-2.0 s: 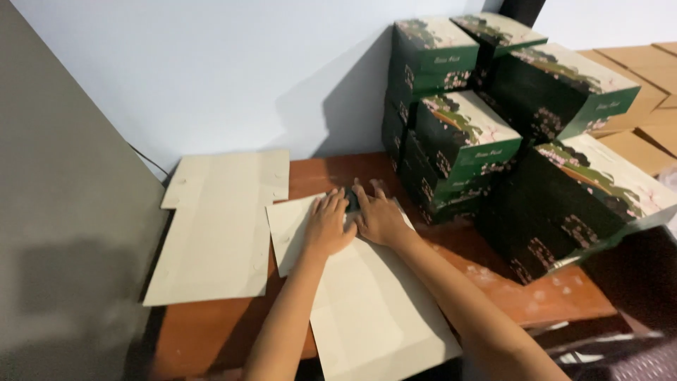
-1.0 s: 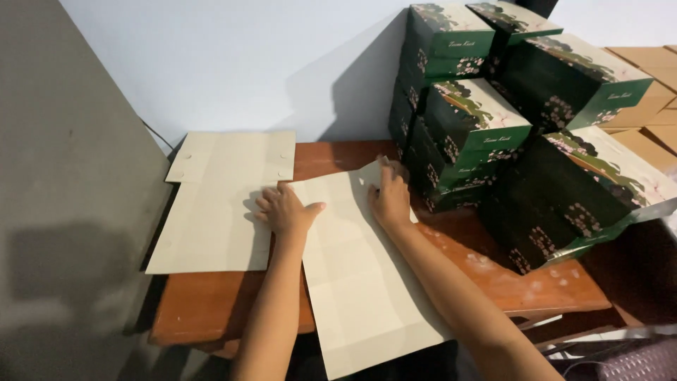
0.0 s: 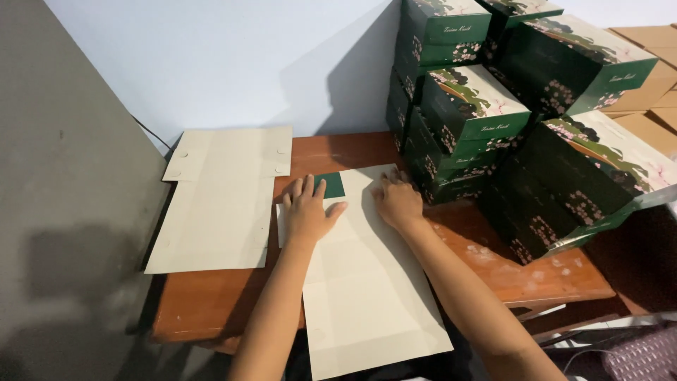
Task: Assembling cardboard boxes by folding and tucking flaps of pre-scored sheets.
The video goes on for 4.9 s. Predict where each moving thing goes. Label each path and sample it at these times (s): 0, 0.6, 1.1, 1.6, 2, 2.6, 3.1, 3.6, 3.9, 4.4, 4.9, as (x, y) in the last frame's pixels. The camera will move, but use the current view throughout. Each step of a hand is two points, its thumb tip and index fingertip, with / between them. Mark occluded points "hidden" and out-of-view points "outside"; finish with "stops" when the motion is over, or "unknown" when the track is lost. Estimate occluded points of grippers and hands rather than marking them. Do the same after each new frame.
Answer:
green and cream floral cardboard box blank: (365, 262) (363, 263) (358, 260) (348, 252) (361, 255) (357, 255) (354, 254) (358, 254) (356, 248) (358, 251) (354, 254)
left hand: (342, 205)/(322, 183) (339, 218)/(323, 194) (342, 212)/(320, 172) (294, 189)/(270, 157) (359, 222)/(353, 186) (368, 221)/(361, 196) (365, 217)/(363, 192) (347, 203)/(344, 180) (318, 227)/(272, 211) (353, 244)/(337, 208) (349, 243)/(321, 199)
right hand: (375, 190)/(382, 178) (345, 204)/(338, 176) (350, 204)/(341, 171) (379, 222)/(402, 174) (382, 208)/(407, 153) (369, 212)/(374, 169) (389, 247)/(381, 195) (360, 231)/(371, 174) (390, 207)/(400, 169) (378, 205)/(374, 179) (335, 216)/(327, 193)

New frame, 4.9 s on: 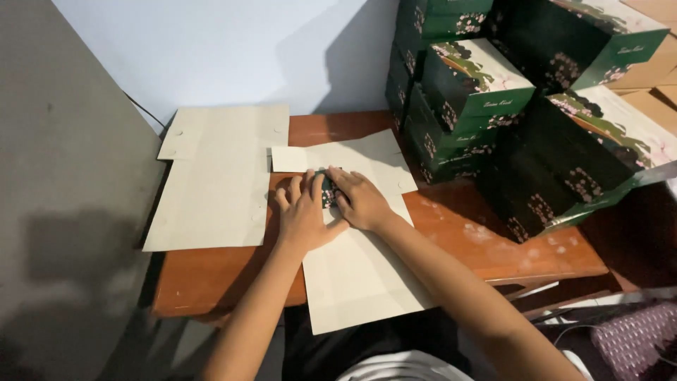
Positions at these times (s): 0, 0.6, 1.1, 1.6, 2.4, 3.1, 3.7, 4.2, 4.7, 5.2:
green and cream floral cardboard box blank: (354, 233) (356, 232) (359, 230) (358, 226) (360, 226) (361, 222) (362, 224) (360, 227) (352, 217) (355, 205)
left hand: (350, 221)/(322, 178) (342, 235)/(322, 187) (345, 227)/(322, 180) (355, 241)/(361, 210) (371, 245)/(373, 221) (348, 243)/(291, 219) (354, 250)/(338, 224) (347, 252)/(332, 262) (299, 231)/(286, 196) (379, 264)/(380, 199)
right hand: (336, 195)/(328, 171) (326, 188)/(329, 171) (341, 201)/(350, 164) (388, 233)/(415, 190) (381, 239)/(387, 192) (401, 221)/(405, 180) (398, 219)/(403, 202) (398, 218)/(404, 199) (395, 247)/(422, 215) (390, 252)/(402, 244)

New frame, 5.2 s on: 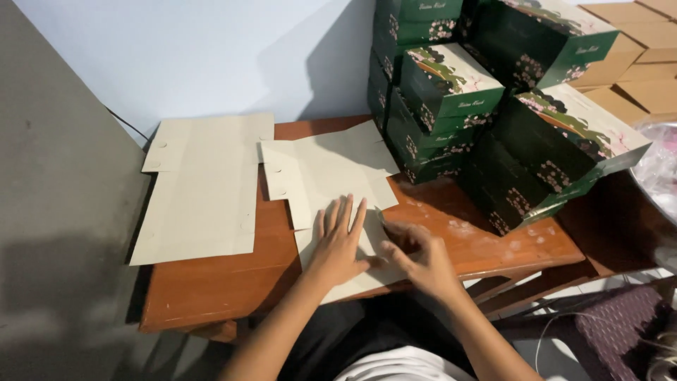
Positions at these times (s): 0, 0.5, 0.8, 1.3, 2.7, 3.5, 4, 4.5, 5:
left hand: (367, 263)/(365, 199) (369, 250)/(377, 220) (379, 243)/(378, 216) (376, 239)/(379, 210) (357, 275)/(327, 229) (351, 290)/(334, 269) (323, 246)/(289, 214) (311, 266)/(330, 250) (390, 284)/(400, 247)
right hand: (376, 250)/(388, 242) (372, 242)/(380, 200) (386, 266)/(388, 219) (396, 271)/(399, 228) (343, 245)/(327, 220) (349, 246)/(329, 217) (351, 248)/(333, 212) (387, 255)/(397, 222) (396, 283)/(397, 262)

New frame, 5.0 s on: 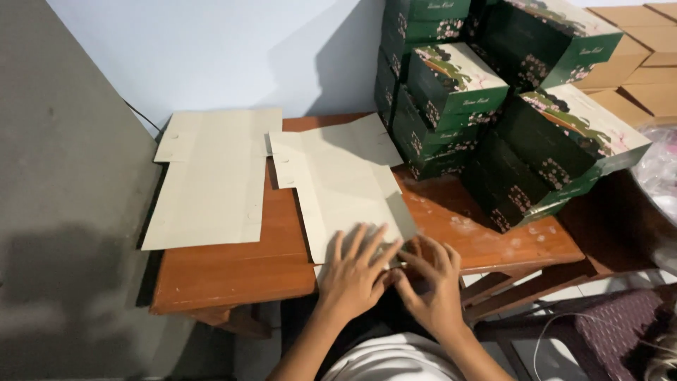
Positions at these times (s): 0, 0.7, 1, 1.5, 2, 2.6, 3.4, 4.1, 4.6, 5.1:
green and cream floral cardboard box blank: (348, 196) (344, 196) (343, 196) (340, 194) (339, 195) (335, 197) (328, 201) (330, 197) (328, 196) (329, 204)
left hand: (391, 274)/(402, 239) (395, 271)/(396, 245) (394, 271)/(396, 245) (355, 295)/(349, 250) (346, 279)/(311, 255) (347, 287)/(335, 264) (340, 286)/(323, 264) (350, 260)/(346, 256) (313, 260)/(303, 243) (311, 267)/(299, 258)
right hand: (397, 273)/(398, 253) (392, 288)/(413, 239) (411, 309)/(428, 255) (407, 261)/(410, 222) (403, 252)/(413, 228) (401, 250)/(408, 232) (394, 275)/(397, 235) (355, 258)/(370, 218) (392, 242)/(392, 209) (403, 240)/(407, 240)

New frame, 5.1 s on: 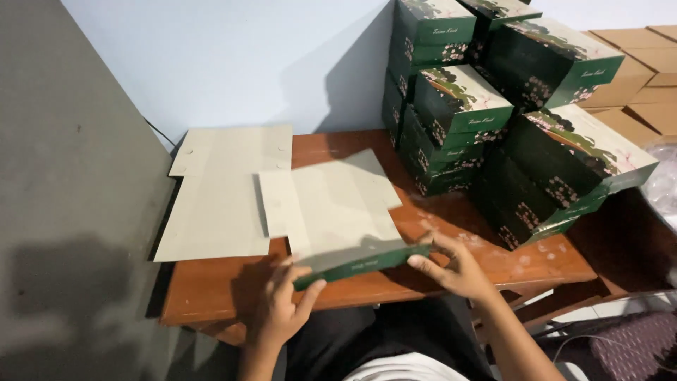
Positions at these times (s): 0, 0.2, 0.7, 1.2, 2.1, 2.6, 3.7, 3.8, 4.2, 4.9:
green and cream floral cardboard box blank: (338, 222) (349, 240) (348, 229) (348, 232) (345, 231) (348, 220) (350, 223) (356, 224) (358, 225) (348, 263)
left hand: (321, 285)/(309, 275) (303, 237)/(284, 219) (367, 280)/(354, 248) (325, 279)/(294, 236) (297, 272)/(311, 265) (343, 251)/(328, 225) (329, 258)/(296, 235) (325, 260)/(306, 259) (297, 267)/(290, 279) (348, 224)/(317, 178)
right hand: (412, 259)/(416, 258) (384, 216)/(396, 215) (358, 276)/(366, 231) (389, 272)/(392, 235) (398, 259)/(399, 259) (353, 247)/(368, 198) (390, 259)/(410, 218) (392, 257)/(413, 219) (410, 254)/(407, 242) (432, 300)/(394, 293)

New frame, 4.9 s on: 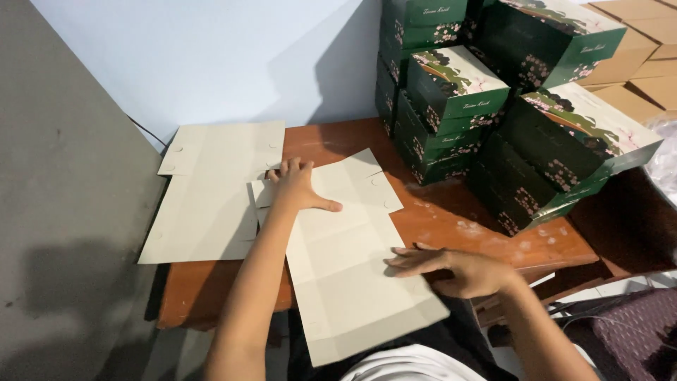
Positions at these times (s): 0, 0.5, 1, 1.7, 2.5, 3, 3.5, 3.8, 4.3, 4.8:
green and cream floral cardboard box blank: (344, 251) (330, 248) (330, 248) (353, 256) (365, 247) (374, 237) (377, 238) (380, 238) (375, 233) (372, 233)
left hand: (343, 210)/(310, 165) (342, 204)/(345, 178) (340, 214)/(328, 180) (327, 179)/(318, 168) (337, 238)/(336, 196) (362, 222)/(358, 168) (361, 197)/(357, 193) (361, 199)/(367, 191) (379, 234)/(378, 184) (375, 259)/(376, 205)
right hand: (430, 285)/(391, 279) (354, 206)/(350, 177) (358, 213)/(352, 181) (389, 193)/(414, 153) (393, 233)/(397, 196) (383, 186)/(366, 173) (412, 332)/(409, 298) (394, 299)/(411, 273) (390, 272)/(396, 269) (382, 263)/(392, 261)

